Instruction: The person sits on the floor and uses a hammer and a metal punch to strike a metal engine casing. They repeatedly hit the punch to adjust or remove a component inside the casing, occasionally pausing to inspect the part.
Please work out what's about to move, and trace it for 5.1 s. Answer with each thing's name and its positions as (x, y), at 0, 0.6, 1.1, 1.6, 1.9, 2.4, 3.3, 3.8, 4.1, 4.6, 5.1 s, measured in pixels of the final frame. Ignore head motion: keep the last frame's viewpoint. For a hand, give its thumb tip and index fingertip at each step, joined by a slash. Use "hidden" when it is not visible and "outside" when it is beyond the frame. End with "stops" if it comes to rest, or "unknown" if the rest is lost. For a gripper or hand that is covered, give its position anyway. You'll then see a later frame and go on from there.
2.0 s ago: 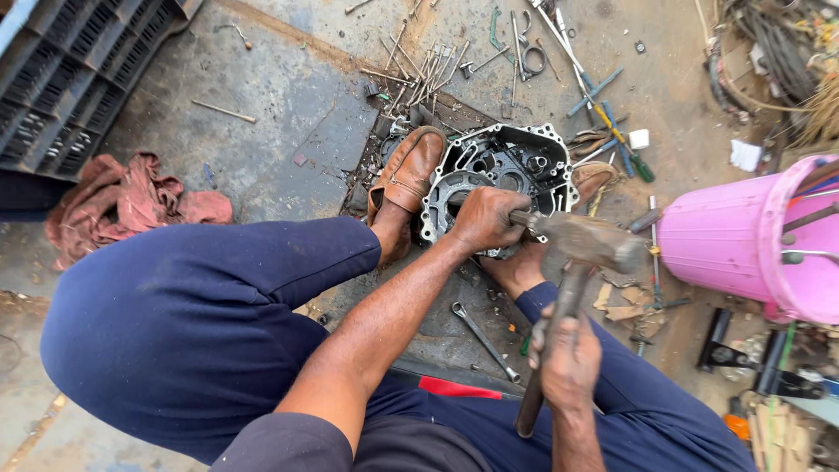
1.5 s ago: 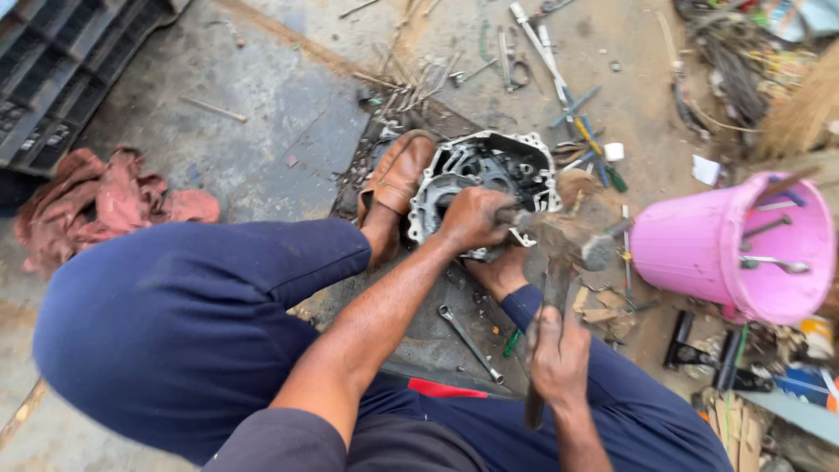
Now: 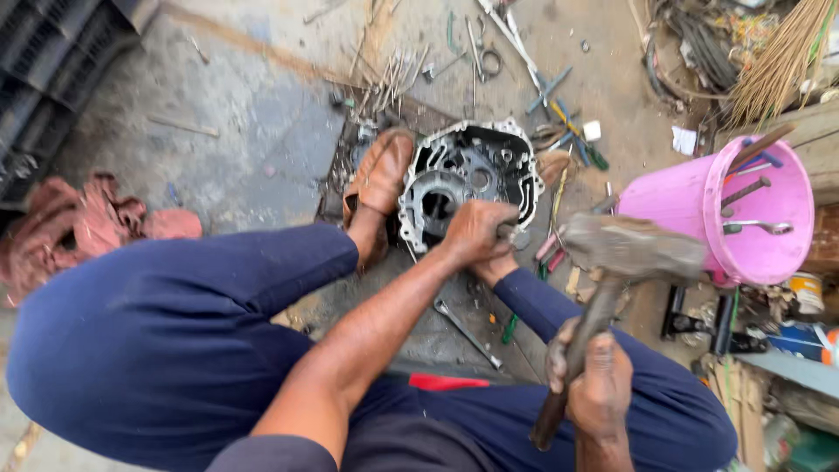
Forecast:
sledge hammer with metal handle: (604, 299) (588, 313) (571, 320) (538, 302) (545, 299) (736, 398) (516, 296) (606, 319) (576, 317) (561, 322) (581, 320)
metal punch (chisel): (502, 231) (477, 220) (481, 225) (488, 219) (487, 219) (492, 203) (477, 228) (494, 236) (501, 211) (489, 169) (500, 209)
left hand: (506, 235)/(509, 217) (495, 235)/(504, 217) (506, 241)/(497, 219) (513, 216)/(486, 214) (510, 210)/(490, 211) (501, 208)/(491, 202) (499, 236)/(496, 226) (510, 246)/(507, 235) (515, 226)/(502, 219) (513, 198)/(483, 191) (509, 215)/(503, 214)
right hand: (605, 333)/(564, 332) (593, 341)/(554, 346) (578, 345)/(540, 353) (539, 330)/(521, 342) (541, 321)/(524, 331) (571, 319)/(559, 316) (522, 322)/(518, 324) (608, 348)/(571, 352) (580, 345)/(548, 351) (568, 345)/(536, 351) (586, 345)/(553, 348)

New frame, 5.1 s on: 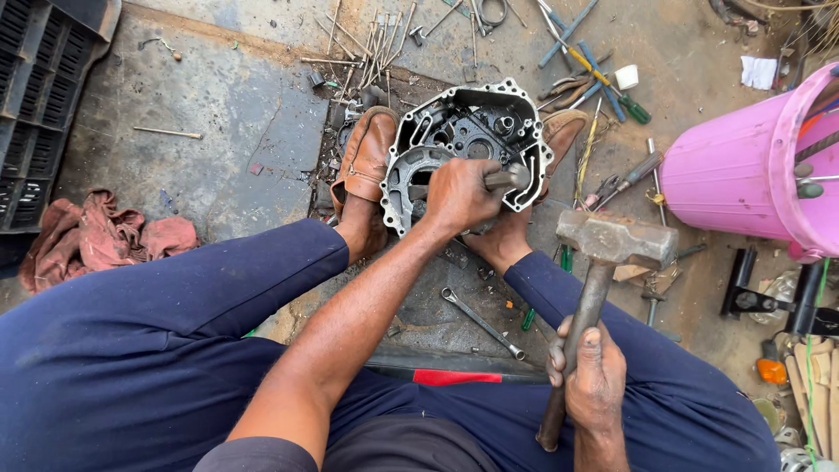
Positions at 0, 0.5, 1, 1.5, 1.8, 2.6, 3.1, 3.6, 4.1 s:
sledge hammer with metal handle: (591, 299) (601, 298) (573, 315) (520, 357) (521, 337) (490, 295) (494, 299) (507, 327) (514, 335)
metal punch (chisel): (493, 180) (474, 218) (471, 297) (404, 293) stops
metal engine casing half: (465, 155) (465, 155) (465, 155) (465, 155) (465, 155) (465, 155) (465, 155) (465, 155) (475, 131)
left hand: (504, 185)/(498, 185) (509, 234)/(508, 224) (479, 311)/(468, 305) (432, 300)/(422, 281) (418, 173)/(398, 148) (177, 69)/(150, 14) (352, 189)/(370, 117) (378, 183)/(403, 135) (382, 189)/(407, 129)
right hand: (597, 328)/(561, 331) (606, 329)/(567, 324) (544, 350)/(549, 349) (495, 341)/(497, 351) (497, 317)/(494, 322) (478, 267)/(476, 268) (482, 281)/(481, 293) (490, 325)/(510, 301) (507, 198)/(556, 166)

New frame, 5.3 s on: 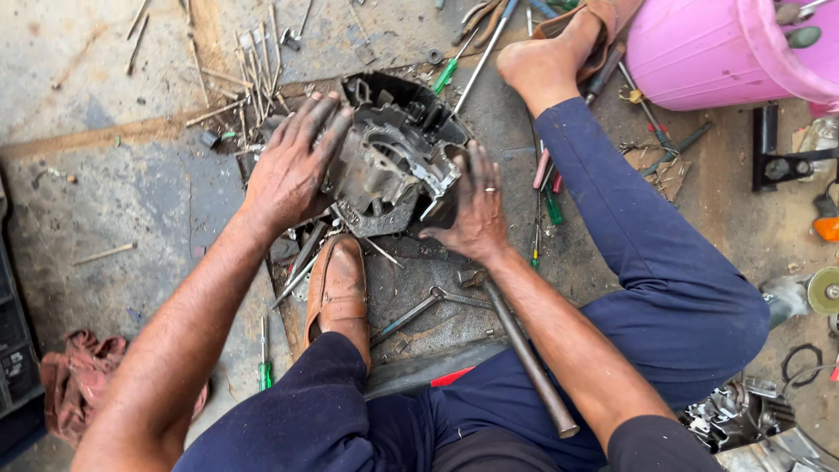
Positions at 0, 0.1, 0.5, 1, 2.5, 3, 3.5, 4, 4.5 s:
metal engine casing half: (396, 157) (396, 152) (403, 127) (403, 193) (394, 199) (380, 197) (367, 209) (374, 222) (376, 221)
left hand: (334, 168)/(345, 106) (327, 173)/(351, 104) (342, 139)/(360, 43) (311, 214)/(350, 104) (391, 114)/(401, 95) (344, 102)/(369, 110) (255, 205)/(229, 175) (321, 288)/(315, 255) (320, 299)/(311, 255)
right hand: (420, 239)/(464, 156) (426, 221)/(457, 151) (447, 190)/(468, 131) (452, 260)/(479, 187) (419, 274)/(429, 230) (401, 295)/(422, 243) (439, 271)/(409, 244) (440, 272)/(417, 258) (449, 271)/(423, 256)

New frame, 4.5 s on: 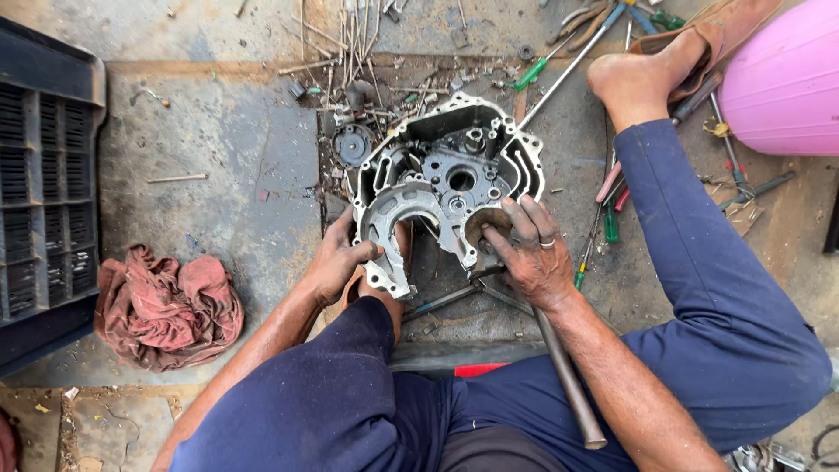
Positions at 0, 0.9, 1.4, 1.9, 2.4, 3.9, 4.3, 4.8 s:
metal engine casing half: (447, 185) (451, 157) stops
left hand: (378, 249)/(374, 205) (394, 226)/(363, 169) (394, 219)/(377, 189) (392, 221)/(379, 189) (394, 220)/(372, 185) (396, 219)/(380, 190) (397, 213)/(382, 189) (380, 208)/(381, 191)
right hand: (507, 251)/(487, 229) (505, 229)/(503, 218) (496, 234)/(499, 220) stops

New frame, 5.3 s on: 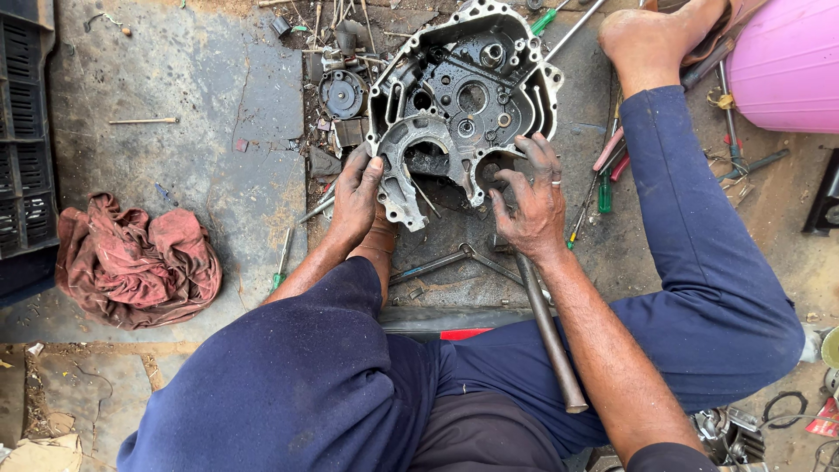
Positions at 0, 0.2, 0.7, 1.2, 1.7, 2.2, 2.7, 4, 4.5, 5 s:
left hand: (378, 159)/(375, 144) (378, 160)/(376, 145) (376, 163)/(371, 159) (379, 164)/(372, 154) (379, 163)/(372, 154) (379, 164)/(374, 155) (381, 163)/(376, 155) (380, 166)/(376, 158) (380, 170)/(375, 161) (382, 168)/(373, 150)
right hand: (493, 193)/(501, 176) (495, 192)/(502, 175) (496, 190)/(505, 177) (418, 212)/(429, 178) (400, 197)/(407, 168) (407, 202)/(406, 177) (408, 231)/(417, 190) (469, 166)/(474, 160) (428, 167)/(414, 166) (513, 223)/(512, 215)

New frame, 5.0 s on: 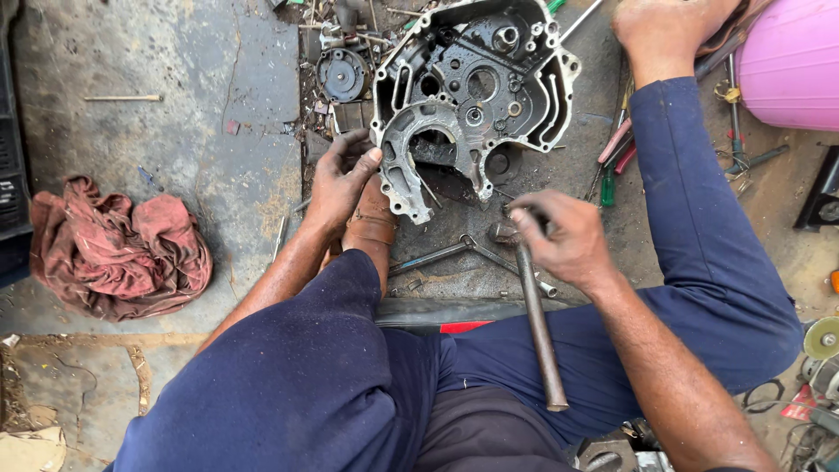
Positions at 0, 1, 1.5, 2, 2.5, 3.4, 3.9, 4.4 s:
metal punch (chisel): (423, 260) (423, 260) (423, 260) (423, 260) (423, 260) (423, 260) (423, 260) (453, 317)
metal engine casing half: (472, 97) (487, 94) (488, 96) stops
left hand: (379, 154)/(369, 134) (407, 168)/(393, 133) (408, 169)/(400, 139) (405, 154)/(384, 102) (392, 149)/(367, 102) (375, 209)/(373, 195) (396, 222)/(396, 203) (337, 275)/(361, 223)
right hand: (518, 214)/(516, 206) (523, 193)/(549, 159) (555, 99)/(590, 70) (558, 105)/(593, 85) (568, 160)/(591, 147) (471, 247)/(465, 236) (471, 258)/(471, 247) (474, 322)/(482, 296)

